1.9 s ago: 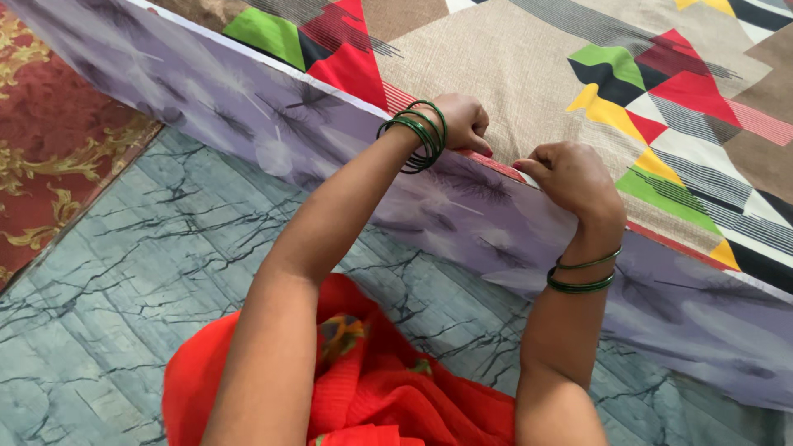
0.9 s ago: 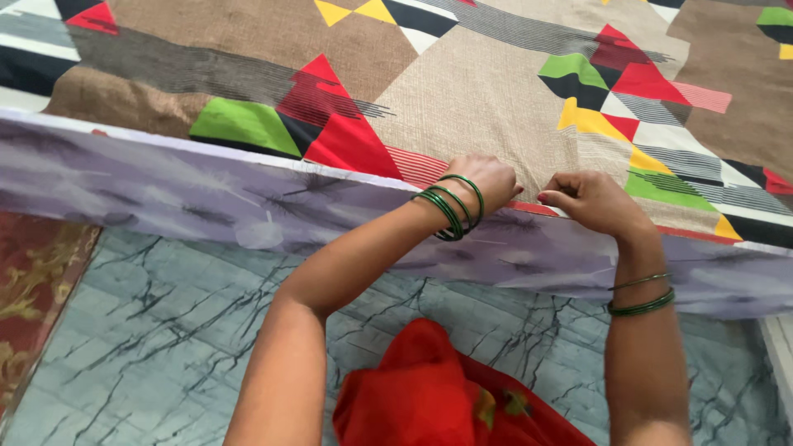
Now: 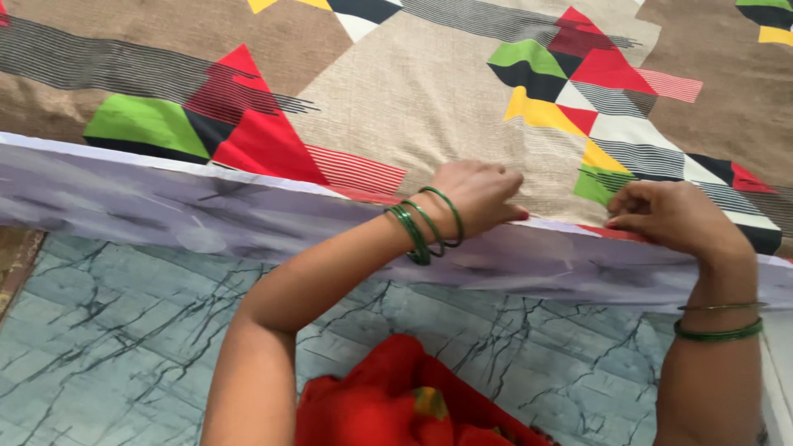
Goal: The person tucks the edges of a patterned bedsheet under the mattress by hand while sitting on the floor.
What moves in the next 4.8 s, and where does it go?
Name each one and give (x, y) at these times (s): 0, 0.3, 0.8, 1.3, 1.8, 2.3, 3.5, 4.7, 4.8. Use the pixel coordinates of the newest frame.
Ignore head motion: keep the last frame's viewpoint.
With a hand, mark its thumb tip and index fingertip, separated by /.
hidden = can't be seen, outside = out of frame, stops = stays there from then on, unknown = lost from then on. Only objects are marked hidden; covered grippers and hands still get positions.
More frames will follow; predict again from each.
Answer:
geometric patterned bedsheet: (434, 99) (456, 105) (516, 103) (552, 109) (561, 110) (542, 92) (553, 83) (535, 89) (541, 91)
left hand: (528, 218)/(506, 193) (537, 239)/(500, 222) (533, 233)/(504, 221) (523, 194)/(497, 192) (527, 180)/(492, 184) (528, 187)/(500, 193) (546, 175)/(528, 144) (540, 146)/(536, 102) (537, 148)/(534, 100)
right hand: (611, 224)/(619, 214) (603, 219)/(606, 218) (635, 221)/(638, 213) (649, 213)/(641, 208) (638, 205)/(628, 198) (621, 213)/(617, 199) (721, 158)/(717, 154) (670, 217)/(656, 205) (670, 221)/(661, 206)

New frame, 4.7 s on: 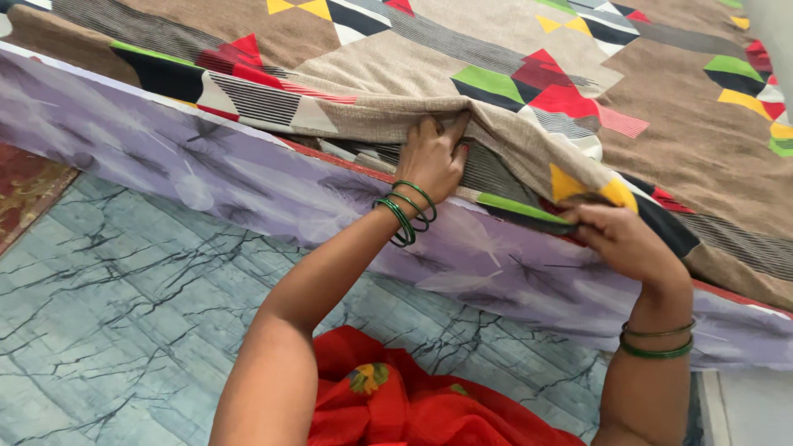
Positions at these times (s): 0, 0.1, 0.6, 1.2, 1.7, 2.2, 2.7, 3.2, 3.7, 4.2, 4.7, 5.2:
geometric patterned bedsheet: (465, 99) (468, 101) (468, 101) (456, 98) (455, 105) (460, 107) (434, 117) (426, 108) (453, 117) (519, 131) (579, 135) (612, 174)
left hand: (466, 148)/(467, 112) (464, 150)/(466, 110) (459, 166)/(453, 144) (406, 170)/(398, 161) (389, 167)/(374, 169) (379, 168)/(347, 169) (460, 234)/(448, 205) (463, 230)/(445, 209) (459, 227)/(440, 206) (609, 276)/(588, 240) (610, 277)/(573, 250) (618, 276)/(578, 249)
right hand: (573, 230)/(565, 219) (569, 230)/(565, 217) (532, 193)/(533, 174) (548, 211)/(555, 194) (569, 235)/(565, 226) (557, 249)/(562, 237) (503, 248)/(524, 231) (501, 245)/(527, 233) (640, 286)/(655, 271) (692, 267)/(688, 259) (736, 279)/(741, 270) (769, 279)/(771, 268)

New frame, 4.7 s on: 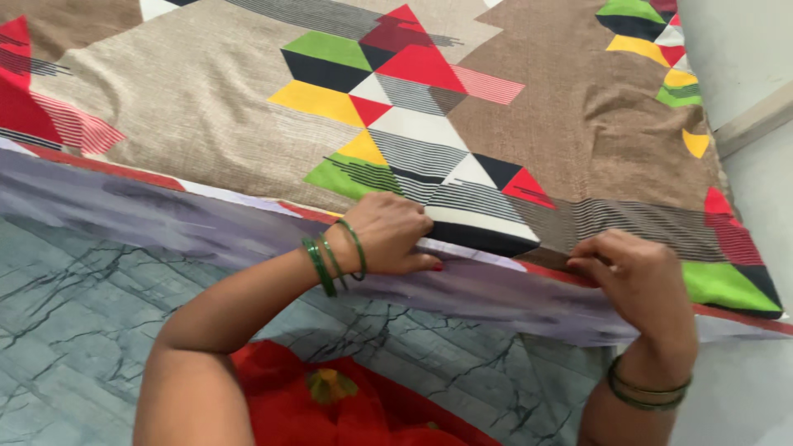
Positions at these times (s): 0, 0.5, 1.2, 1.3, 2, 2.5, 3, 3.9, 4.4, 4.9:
geometric patterned bedsheet: (396, 111) (434, 153) (431, 151) (428, 148) (440, 134) (429, 143) (436, 145) (434, 133) (425, 127) (419, 132)
left hand: (438, 270)/(407, 241) (446, 268)/(409, 240) (504, 263)/(459, 226) (538, 275)/(517, 216) (569, 319)/(594, 258) (563, 320)/(598, 263) (570, 316)/(595, 264) (598, 254)/(652, 223) (623, 289)/(624, 257) (634, 314)/(660, 280)
right hand: (575, 262)/(581, 252) (616, 259)/(621, 246) (686, 261)/(703, 261) (695, 265)/(707, 266) (718, 279)/(745, 258) (776, 295)/(785, 287) (753, 278)/(776, 275) (725, 273)/(782, 235) (721, 295)/(759, 260) (695, 296)/(701, 295)

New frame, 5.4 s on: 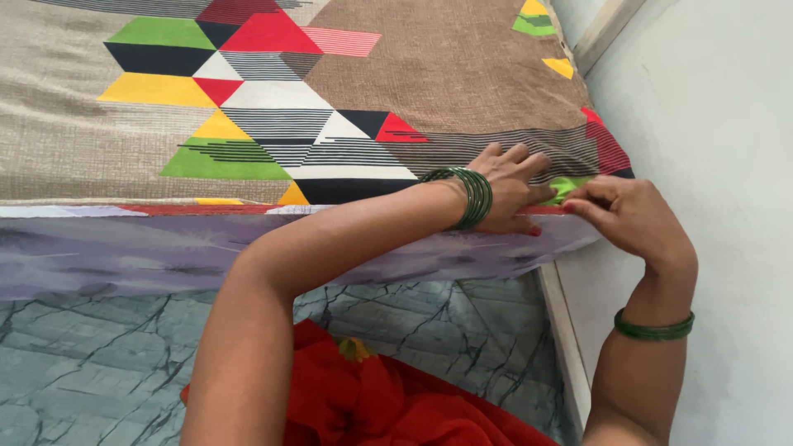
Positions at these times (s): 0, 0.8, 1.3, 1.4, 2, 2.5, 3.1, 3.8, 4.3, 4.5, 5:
geometric patterned bedsheet: (304, 99) (315, 100) (333, 121) (338, 112) (332, 96) (246, 84) (155, 86) (104, 106) (100, 93) (89, 82) (118, 91)
left hand: (534, 236)/(551, 195) (530, 210)/(536, 192) (409, 212)/(376, 178) (404, 212)/(374, 187) (412, 215)/(385, 190) (267, 218)/(236, 196) (208, 235)/(187, 210) (155, 233)/(123, 202) (178, 225)/(159, 193) (171, 223)/(153, 195) (164, 223)/(134, 195)
right hand: (566, 204)/(569, 201) (561, 215)/(575, 200) (522, 216)/(533, 191) (524, 211)/(536, 192) (433, 221)/(446, 196) (374, 218)/(390, 185) (327, 234)/(344, 202) (250, 229)/(276, 202) (281, 218)/(303, 195) (277, 216)/(300, 187) (167, 226)/(179, 187)

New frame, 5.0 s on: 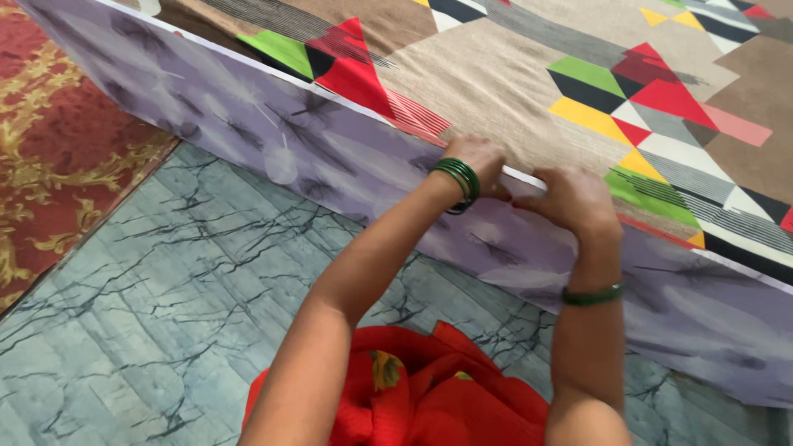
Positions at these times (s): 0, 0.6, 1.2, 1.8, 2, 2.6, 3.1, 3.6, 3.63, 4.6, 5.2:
geometric patterned bedsheet: (545, 99) (565, 105) (533, 78) (491, 69) (475, 62) (412, 33) (379, 29) (359, 26) (358, 25) (378, 35) (420, 38)
left hand: (506, 203)/(487, 173) (496, 194)/(484, 166) (459, 176)/(448, 155) (404, 155)/(391, 119) (396, 162)/(392, 131) (364, 102)/(345, 106) (366, 109)/(344, 112) (361, 108)/(340, 106) (362, 107)/(340, 106) (357, 109)/(327, 105) (374, 105)/(340, 104)
right hand: (516, 207)/(532, 181) (515, 195)/(522, 177) (498, 192)/(508, 169) (476, 183)/(489, 167) (462, 181)/(475, 162) (456, 152)/(463, 158) (456, 147)/(465, 155) (462, 154)/(474, 159) (462, 153)/(474, 158) (360, 141)/(385, 129) (416, 84)/(413, 49)

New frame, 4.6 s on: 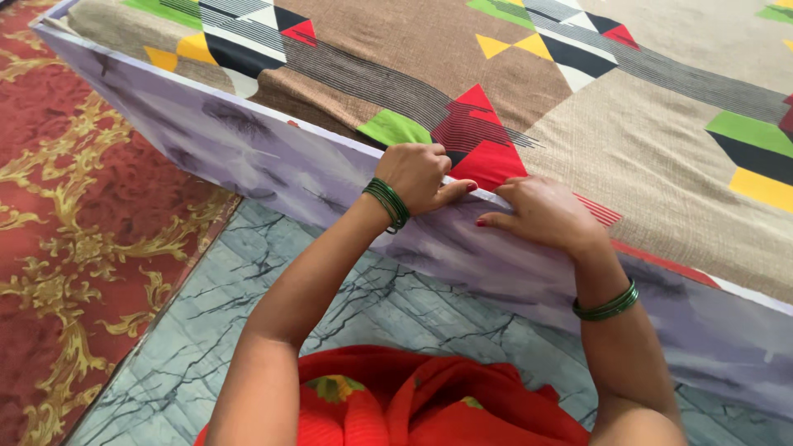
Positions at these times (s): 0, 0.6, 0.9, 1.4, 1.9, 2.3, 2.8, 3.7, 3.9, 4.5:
geometric patterned bedsheet: (496, 105) (546, 104) (559, 101) (547, 94) (502, 75) (465, 71) (409, 56) (391, 71) (399, 72) (408, 58)
left hand: (474, 188)/(434, 182) (490, 181)/(447, 179) (487, 179)/(446, 180) (476, 174)/(438, 175) (386, 140)/(373, 132) (389, 148)/(390, 120) (381, 152)/(399, 105) (384, 134)/(399, 102) (390, 129)/(403, 107) (385, 95)/(390, 88)
right hand: (479, 224)/(500, 203) (542, 155)/(532, 113) (502, 162)/(495, 116) (496, 180)/(467, 147) (511, 199)/(485, 165) (446, 175)/(463, 150) (448, 174)/(463, 147) (439, 169)/(460, 145) (446, 170)/(467, 148) (424, 148)/(446, 127)

